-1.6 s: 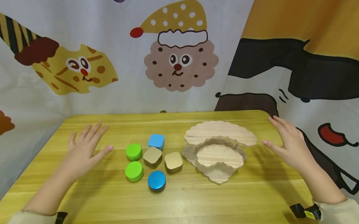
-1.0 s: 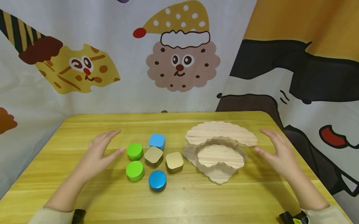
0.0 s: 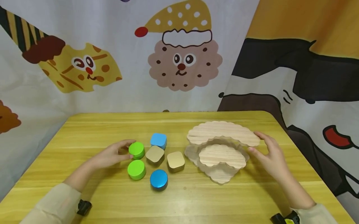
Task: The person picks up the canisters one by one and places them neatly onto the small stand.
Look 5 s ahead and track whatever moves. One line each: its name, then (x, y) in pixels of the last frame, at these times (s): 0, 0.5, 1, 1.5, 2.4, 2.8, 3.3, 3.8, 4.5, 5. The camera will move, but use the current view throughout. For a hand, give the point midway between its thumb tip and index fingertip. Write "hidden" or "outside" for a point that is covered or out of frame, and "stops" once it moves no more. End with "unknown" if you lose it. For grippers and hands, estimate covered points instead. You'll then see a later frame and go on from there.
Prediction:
round green canister: (137, 151) (138, 150) (138, 150) (135, 147) (136, 136) (142, 134) (152, 135) (164, 134) (194, 134) (213, 134)
left hand: (134, 148) (138, 149) (138, 148) (134, 145) (136, 133) (143, 132) (153, 133) (166, 132) (197, 132) (217, 131)

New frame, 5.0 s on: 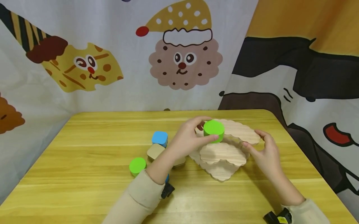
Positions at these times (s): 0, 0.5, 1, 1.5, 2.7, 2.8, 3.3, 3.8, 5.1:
round green canister: (214, 131) (224, 133) (236, 129) (248, 131) (253, 132) stops
left hand: (217, 129) (227, 132) (240, 128) (252, 128) (257, 129) (257, 129) (256, 128) (253, 125) (213, 136)

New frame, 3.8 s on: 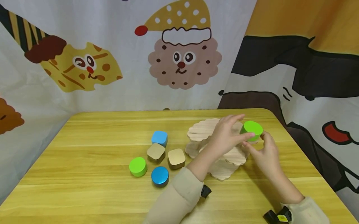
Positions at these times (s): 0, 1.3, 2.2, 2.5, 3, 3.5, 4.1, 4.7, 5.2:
left hand: (252, 124) (212, 135) (160, 143) (152, 143) (142, 144) (141, 160) (140, 166) (140, 167) (139, 164)

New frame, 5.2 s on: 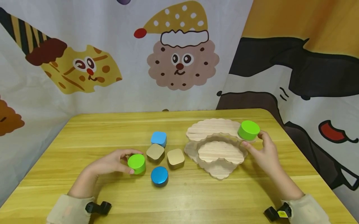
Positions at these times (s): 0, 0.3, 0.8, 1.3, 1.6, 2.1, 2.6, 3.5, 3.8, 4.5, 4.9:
round green canister: (137, 164) (138, 160) (143, 155) (157, 157) (166, 157) (183, 152) (200, 147) (217, 136) (223, 130) (229, 122) (230, 121)
left hand: (139, 164) (141, 161) (146, 157) (161, 159) (171, 158) (189, 153) (205, 147) (221, 135) (227, 128) (233, 120) (234, 120)

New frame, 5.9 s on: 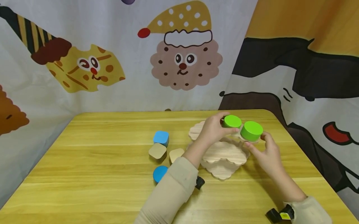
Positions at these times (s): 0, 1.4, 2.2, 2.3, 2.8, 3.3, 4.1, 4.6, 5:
round metallic blue canister: (159, 173) (159, 173) (159, 173) (159, 173) (159, 173) (159, 173) (159, 173) (164, 179) (164, 179)
left hand: (236, 122) (228, 121) (197, 135) (193, 137) (176, 149) (165, 161) (164, 169) (165, 175) (165, 175)

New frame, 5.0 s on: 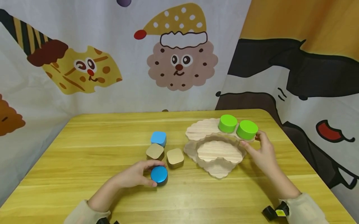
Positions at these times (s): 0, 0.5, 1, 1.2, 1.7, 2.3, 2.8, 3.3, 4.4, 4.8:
round metallic blue canister: (159, 175) (160, 173) (160, 170) (163, 165) (171, 154) (185, 140) (194, 132) (202, 125) (209, 120) (209, 121)
left hand: (162, 175) (164, 174) (167, 169) (170, 164) (179, 153) (192, 139) (201, 130) (208, 121) (215, 118) (215, 118)

